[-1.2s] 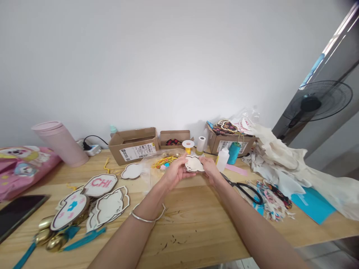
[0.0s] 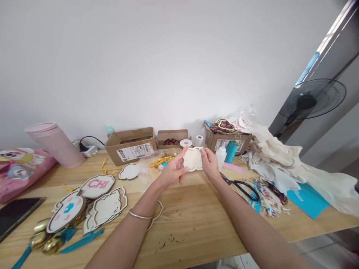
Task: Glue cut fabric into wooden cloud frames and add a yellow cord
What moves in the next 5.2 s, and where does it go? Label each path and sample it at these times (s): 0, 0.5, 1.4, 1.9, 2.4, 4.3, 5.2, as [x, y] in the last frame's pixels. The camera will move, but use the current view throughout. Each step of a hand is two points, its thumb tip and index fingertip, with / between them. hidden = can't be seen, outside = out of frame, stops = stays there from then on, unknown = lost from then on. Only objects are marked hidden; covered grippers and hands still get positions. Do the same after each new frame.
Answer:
fabric-covered wooden cloud plaque: [193, 159] [195, 158] [203, 163] [210, 162] [195, 161] [193, 169] [194, 171]
left hand: [193, 168]/[188, 144] [191, 167]/[189, 144] [192, 169]/[195, 157] [197, 172]/[206, 153] [195, 173]/[190, 147] [197, 177]/[192, 161] [197, 176]/[191, 161]
right hand: [202, 149]/[198, 153] [203, 152]/[201, 155] [215, 163]/[208, 165] [222, 156]/[215, 157] [203, 147]/[203, 156] unknown

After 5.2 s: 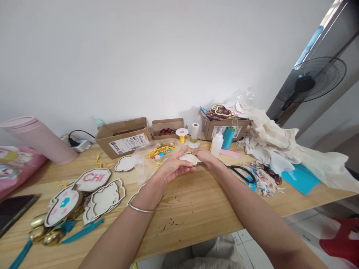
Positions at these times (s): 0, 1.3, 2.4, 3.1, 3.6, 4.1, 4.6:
fabric-covered wooden cloud plaque: [190, 159] [189, 151] [189, 151] [185, 148] stops
left hand: [193, 164]/[187, 150] [196, 152]/[180, 141] [189, 148]/[186, 142] [174, 146]/[175, 143] [173, 147]/[172, 143] [172, 145]/[170, 140] [175, 144]/[169, 138]

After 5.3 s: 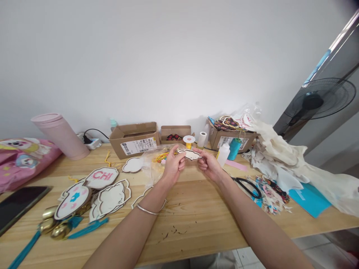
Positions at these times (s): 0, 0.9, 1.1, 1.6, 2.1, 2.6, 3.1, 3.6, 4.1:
left hand: [188, 151]/[180, 144] [186, 153]/[185, 150] [185, 154]/[185, 150] [186, 154]/[186, 151] [185, 153]/[185, 150] [184, 154]/[188, 149] [183, 153]/[187, 151] [182, 153]/[184, 150] [205, 163]/[209, 164]
right hand: [199, 155]/[193, 149] [196, 152]/[191, 147] [196, 153]/[190, 148] [195, 155]/[190, 154] [195, 157]/[191, 155] [198, 154]/[193, 152] [198, 154]/[195, 153] [198, 153]/[195, 153] [191, 159]/[188, 159]

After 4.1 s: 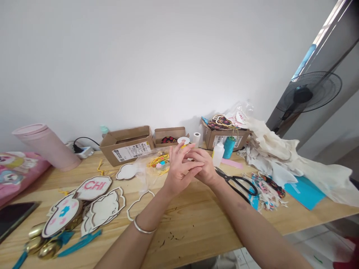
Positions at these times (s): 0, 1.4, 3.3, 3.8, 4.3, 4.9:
left hand: [198, 166]/[203, 166] [200, 178]/[203, 164] [209, 189]/[215, 189] [206, 180]/[213, 176] [214, 194]/[218, 185] [233, 233]/[243, 213]

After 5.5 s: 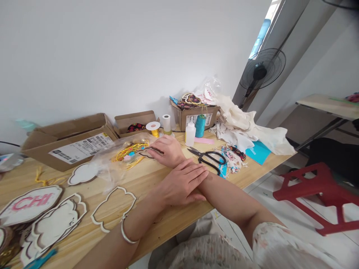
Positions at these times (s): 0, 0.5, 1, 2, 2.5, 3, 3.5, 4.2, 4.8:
fabric-covered wooden cloud plaque: [151, 152] [151, 152] [150, 153] [148, 155] [155, 169] [162, 177] stops
thin wooden cloud outline frame: [114, 210] [114, 210] [114, 210] [114, 210] [114, 210] [114, 210] [114, 210] [153, 179] [158, 177]
left hand: [206, 200]/[210, 174] [225, 245]/[211, 221] [153, 143]/[157, 144] [138, 156]/[154, 157] [145, 164]/[150, 157] [146, 164]/[148, 156] [109, 155]/[111, 147] [118, 157]/[123, 149] [149, 172]/[152, 164]
right hand: [146, 150]/[150, 150] [147, 150]/[150, 151] [149, 142]/[152, 145] [146, 150]/[145, 151] [149, 156]/[150, 159] [155, 164]/[157, 162] [148, 164]/[149, 161] [166, 179]/[168, 181] [172, 175]/[171, 174]

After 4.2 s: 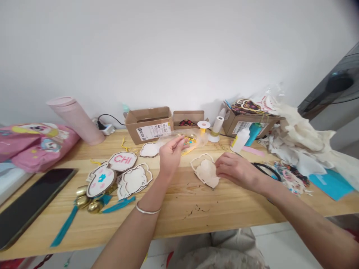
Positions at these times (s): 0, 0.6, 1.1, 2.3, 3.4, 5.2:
thin wooden cloud outline frame: [204, 169] [209, 169] [209, 171] [209, 171] [209, 171] [194, 147]
white glue bottle with yellow label: [240, 140] [240, 140] [240, 140] [240, 140] [240, 140] [242, 118]
left hand: [186, 141]/[187, 136] [201, 162]/[203, 156] [207, 176]/[207, 162] [206, 176]/[206, 161] [203, 175]/[206, 160] [186, 148]/[188, 145]
right hand: [217, 173]/[216, 175] [222, 171]/[219, 171] [219, 180]/[214, 164] [219, 177]/[216, 165] [219, 177]/[216, 166] [243, 121]/[233, 114]

